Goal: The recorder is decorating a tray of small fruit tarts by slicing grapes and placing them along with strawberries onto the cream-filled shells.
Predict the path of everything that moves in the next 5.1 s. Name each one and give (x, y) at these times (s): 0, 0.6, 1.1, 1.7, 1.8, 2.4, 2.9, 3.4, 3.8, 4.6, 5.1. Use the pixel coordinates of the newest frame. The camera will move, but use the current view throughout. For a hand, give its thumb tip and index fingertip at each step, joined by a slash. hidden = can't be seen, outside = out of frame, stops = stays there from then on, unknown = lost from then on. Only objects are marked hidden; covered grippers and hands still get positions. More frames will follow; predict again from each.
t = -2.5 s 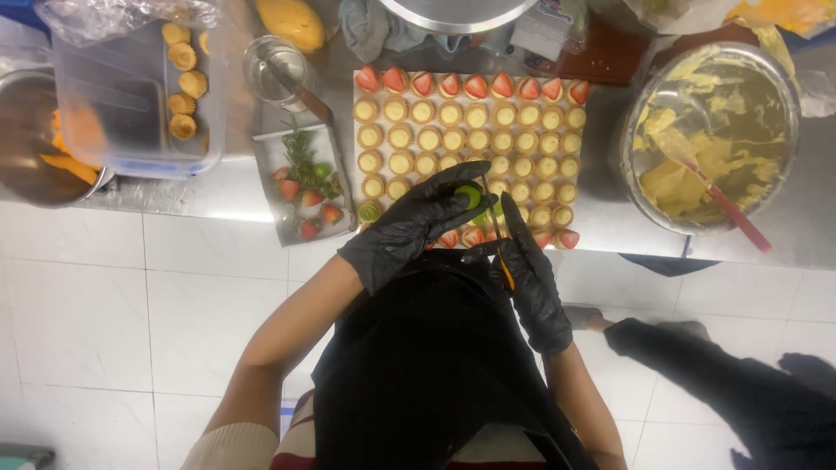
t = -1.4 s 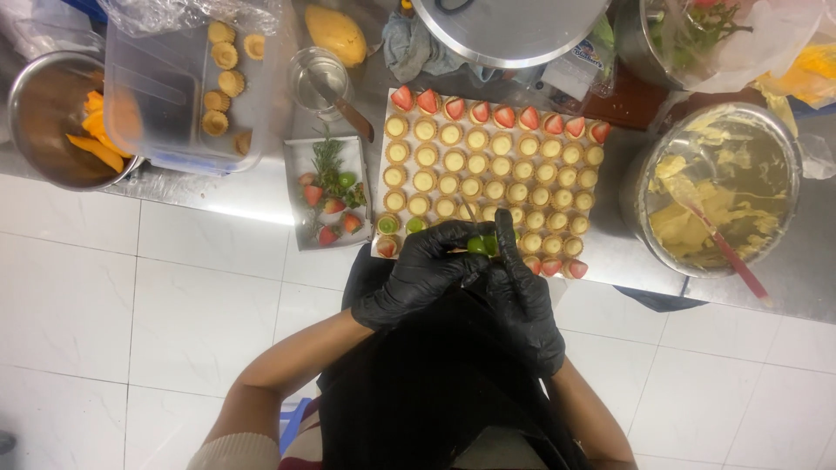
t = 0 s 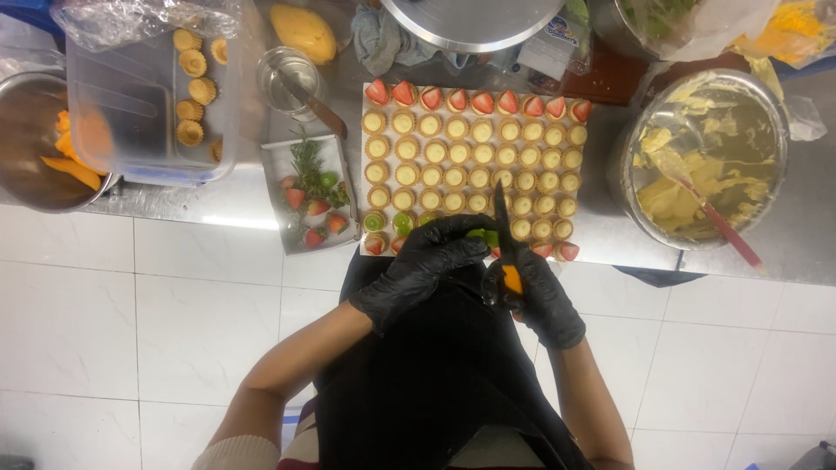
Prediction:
orange-handled paring knife: (506, 240) (543, 225) (510, 218) (508, 213) (509, 211) (475, 261) (467, 260) (466, 253) (478, 261) (514, 216) (542, 214)
green grape: (483, 238) (482, 220) (444, 208) (446, 208) (450, 210) (458, 218) (448, 220) (455, 235) (463, 222) (537, 233) (544, 228)
green grape slice: hidden (526, 224) (499, 220) (499, 218) (510, 218) stops
left hand: (479, 248)/(489, 225) (477, 226)/(484, 214) (440, 213)/(445, 200) (439, 217)/(443, 196) (444, 217)/(450, 197) (456, 231)/(463, 206) (441, 230)/(448, 203) (451, 253)/(461, 220) (457, 236)/(465, 202) (525, 243)/(528, 212) (523, 233)/(531, 218)
right hand: (518, 251)/(489, 250) (533, 227)/(530, 212) (509, 230)/(505, 220) (503, 223)/(504, 217) (506, 224)/(511, 212) (484, 275)/(497, 230) (472, 274)/(485, 231) (472, 274)/(494, 226) (485, 288)/(505, 240) (532, 264)/(551, 212) (543, 258)/(568, 203)

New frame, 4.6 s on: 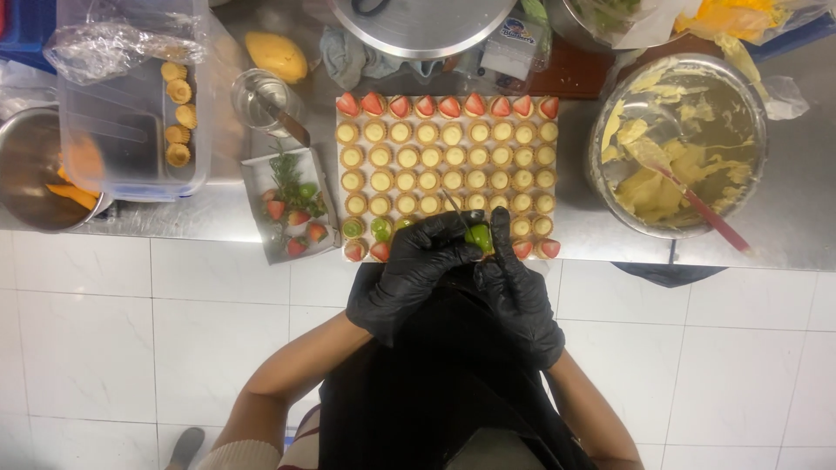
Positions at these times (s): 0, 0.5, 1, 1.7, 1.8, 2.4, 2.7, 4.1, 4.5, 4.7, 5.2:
orange-handled paring knife: (465, 222) (488, 218) (546, 217) (543, 189) (536, 201) (508, 194) (501, 204) (588, 217) (521, 223) (488, 232) (391, 256)
green grape: (479, 238) (495, 233) (510, 243) (473, 216) (454, 213) (409, 215) (446, 216) (519, 222) stops
green grape: (308, 191) (308, 191) (308, 191) (308, 191) (308, 191) (308, 191) (308, 191) hidden (298, 181) (312, 201) (359, 220)
green grape slice: hidden hidden hidden (518, 220) (516, 222) (501, 221) stops
left hand: (471, 248)/(475, 217) (478, 238)/(488, 223) (509, 248)/(519, 231) (488, 222)/(496, 205) (469, 220)/(474, 198) (411, 215)/(415, 196) (451, 219)/(453, 199) (308, 188)/(308, 180) (303, 186)/(294, 173) (299, 205)/(310, 187) (353, 236)/(353, 207)
right hand: (487, 269)/(500, 216) (494, 261)/(509, 206) (542, 238)/(547, 214) (524, 226)/(521, 208) (519, 229)/(516, 210) (507, 221)/(505, 201) (505, 224)/(507, 201) (571, 227)/(573, 208) (511, 237)/(511, 207) (454, 263)/(448, 222) (406, 275)/(393, 226)

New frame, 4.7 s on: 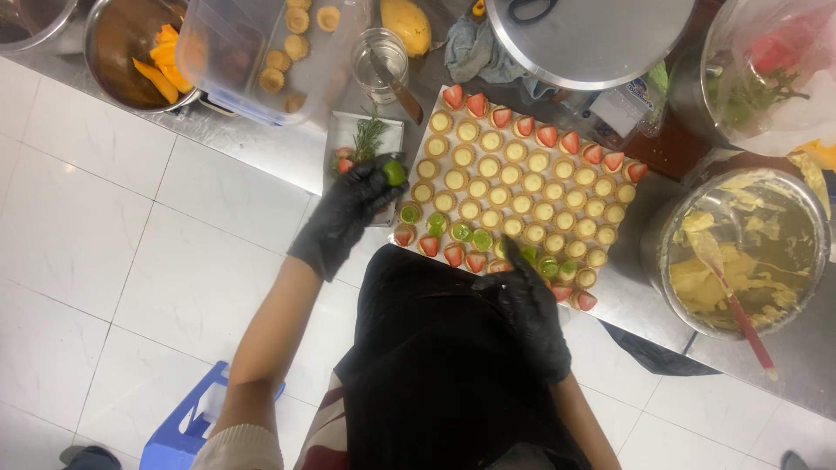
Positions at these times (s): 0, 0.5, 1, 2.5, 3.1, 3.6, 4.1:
orange-handled paring knife: (549, 267) (464, 256) (479, 235) (573, 262) (578, 265) (544, 300) (543, 300)
green grape: (395, 172) (447, 210) (490, 254) (556, 274) (532, 261) stops
left hand: (382, 172)/(395, 159) (437, 222)/(445, 195) (474, 270)/(486, 245) (543, 269)/(550, 257) (524, 274)/(531, 251) stops
right hand: (510, 283)/(516, 243) (469, 279)/(480, 228) (492, 278)/(508, 226) (564, 282)/(568, 268) (564, 280)/(582, 255) (551, 324)/(556, 279) (541, 325)/(557, 276)

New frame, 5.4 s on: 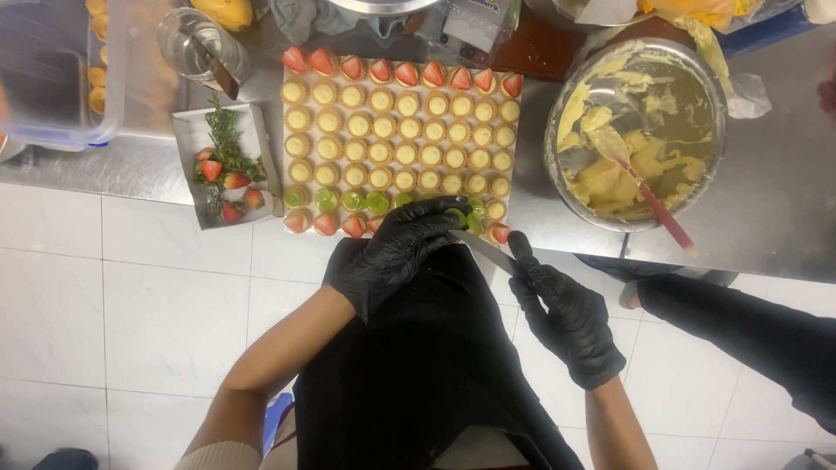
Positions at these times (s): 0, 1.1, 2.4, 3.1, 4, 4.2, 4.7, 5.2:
orange-handled paring knife: (503, 260) (550, 208) (578, 224) (578, 224) (563, 216) (563, 214) (574, 222) (574, 225)
green grape: (456, 218) (493, 203) (495, 203) (513, 181) stops
left hand: (447, 218)/(461, 204) (496, 209)/(498, 195) (495, 195)/(499, 188) outside outside outside outside outside
right hand: (515, 282)/(515, 238) (515, 217)/(524, 205) (554, 238)/(559, 220) (553, 241)/(554, 220) (539, 230)/(539, 210) (540, 228)/(541, 208) (548, 236)/(550, 213) (549, 237)/(553, 216)

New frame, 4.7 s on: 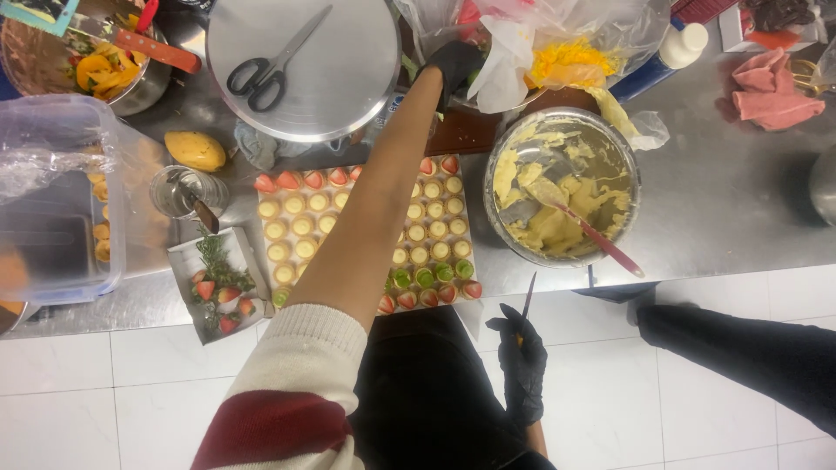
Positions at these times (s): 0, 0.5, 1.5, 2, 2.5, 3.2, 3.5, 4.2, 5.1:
orange-handled paring knife: (525, 313) (527, 315) (529, 312) (531, 314) (521, 316) (435, 332) (382, 335) (205, 386) (196, 376)
green grape: hidden hidden hidden hidden (463, 70) (234, 292) (225, 284) (174, 364) (152, 379)
left hand: (486, 65)/(483, 75) (496, 40)/(494, 43) (492, 71)/(491, 71) (489, 74)/(486, 73) (505, 31)/(492, 38) (250, 287)/(231, 277) (242, 287)/(218, 268) (175, 382)/(171, 345) (151, 395)/(153, 357)
right hand: (504, 331)/(502, 308) (506, 331)/(506, 309) (507, 327)/(508, 306) (509, 332)/(510, 306) (504, 339)/(501, 313) (437, 364)/(421, 340) (382, 368)/(369, 350) (220, 398)/(194, 353) (207, 383)/(188, 329)

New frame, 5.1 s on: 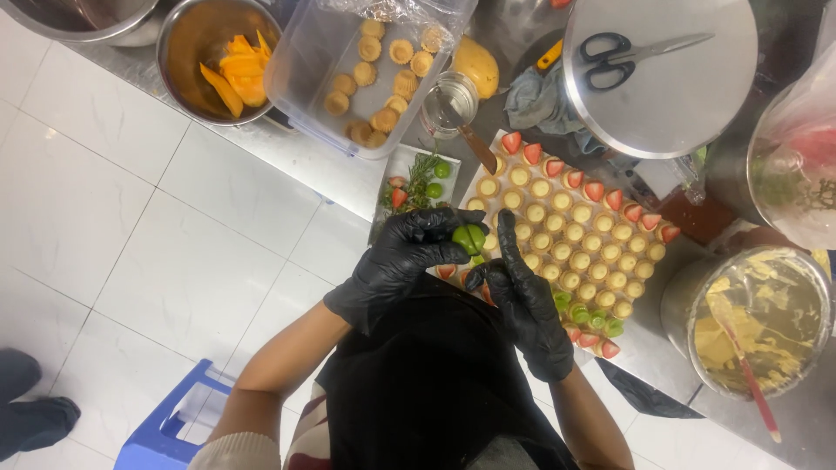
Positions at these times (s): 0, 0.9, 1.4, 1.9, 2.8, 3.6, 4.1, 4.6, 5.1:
orange-handled paring knife: (479, 260) (482, 252) (474, 215) (521, 240) (518, 166) (541, 166) (514, 261) (516, 268) (521, 273)
green grape: (468, 239) (490, 251) (484, 230) (498, 246) hidden (435, 211) (490, 232) (496, 232) (499, 234)
left hand: (463, 253)/(477, 221) (480, 268)/(496, 236) (478, 250)/(489, 216) (486, 253)/(495, 241) (475, 179)/(480, 173) (439, 211)/(440, 186) (487, 237)/(497, 211) (491, 236)/(499, 213) (496, 242)/(507, 219)
right hand: (490, 274)/(505, 218) (494, 270)/(513, 211) (491, 264)/(495, 213) (504, 261)/(510, 241) (500, 171)/(500, 169) (525, 168)/(533, 158) (524, 269)/(514, 227) (520, 285)/(518, 242) (529, 285)/(524, 242)

